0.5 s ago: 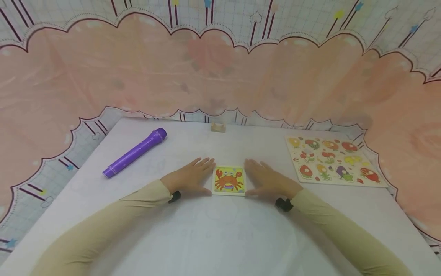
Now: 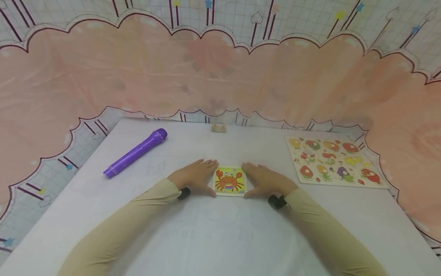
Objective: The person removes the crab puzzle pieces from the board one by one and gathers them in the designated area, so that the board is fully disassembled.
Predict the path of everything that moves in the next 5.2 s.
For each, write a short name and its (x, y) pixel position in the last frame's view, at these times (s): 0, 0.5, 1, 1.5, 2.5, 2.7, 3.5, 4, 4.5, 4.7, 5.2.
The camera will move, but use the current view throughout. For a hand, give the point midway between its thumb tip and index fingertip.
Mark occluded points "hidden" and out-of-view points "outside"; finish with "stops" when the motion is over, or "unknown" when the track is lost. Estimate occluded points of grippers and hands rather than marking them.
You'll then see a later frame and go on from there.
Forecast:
right hand: (238, 181) (238, 185) (229, 177) (215, 174) (231, 175) (231, 175) (232, 176) (227, 176) (227, 177) (227, 177) (219, 176)

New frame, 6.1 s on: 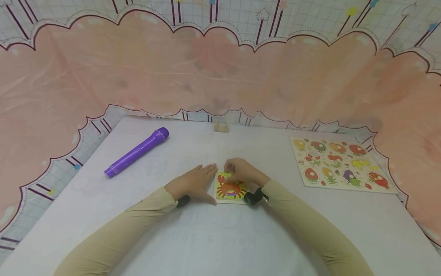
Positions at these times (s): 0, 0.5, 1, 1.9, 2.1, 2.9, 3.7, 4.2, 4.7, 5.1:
crab left-claw puzzle piece: (221, 178) (222, 178) (222, 177) (233, 156) (237, 147) (231, 145) stops
right hand: (220, 177) (217, 177) (218, 177) (230, 157) (235, 147) (229, 145) (228, 144) (229, 142) (229, 164) (225, 180)

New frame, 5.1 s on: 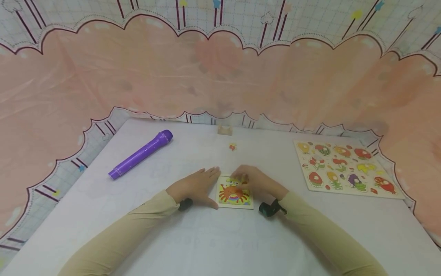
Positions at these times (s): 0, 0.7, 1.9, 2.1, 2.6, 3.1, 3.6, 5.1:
yellow-green middle puzzle piece: (234, 181) (234, 181) (234, 181) (234, 181) (234, 181) (236, 181) (235, 180) (246, 146)
right hand: (228, 183) (226, 184) (227, 185) (227, 184) (228, 182) (231, 182) (230, 182) (244, 146)

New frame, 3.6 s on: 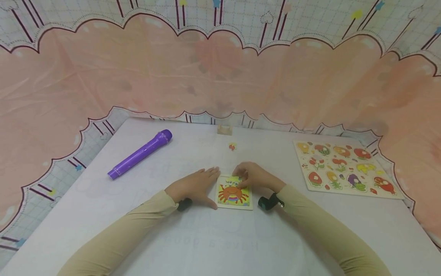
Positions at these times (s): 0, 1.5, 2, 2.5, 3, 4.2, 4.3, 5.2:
yellow-green middle puzzle piece: (235, 179) (245, 146) (246, 146) (242, 146) (240, 145) (243, 146) (242, 146) (237, 146)
right hand: (230, 182) (244, 146) (244, 147) (237, 148) (231, 149) (241, 146) (240, 147) (229, 146)

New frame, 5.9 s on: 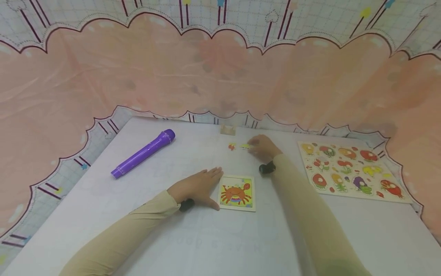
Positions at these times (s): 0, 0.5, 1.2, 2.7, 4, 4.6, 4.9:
right hand: (243, 147) (243, 147) (241, 154) (239, 189) (239, 186) (241, 182) (242, 183)

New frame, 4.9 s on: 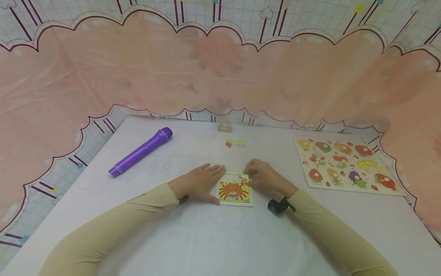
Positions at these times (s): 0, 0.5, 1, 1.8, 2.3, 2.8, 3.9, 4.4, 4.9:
crab right-claw puzzle piece: (245, 180) (246, 178) (253, 155) (255, 143) stops
right hand: (239, 180) (241, 177) (250, 154) (251, 144) (249, 145) (250, 144) (236, 163) (223, 187) (221, 188)

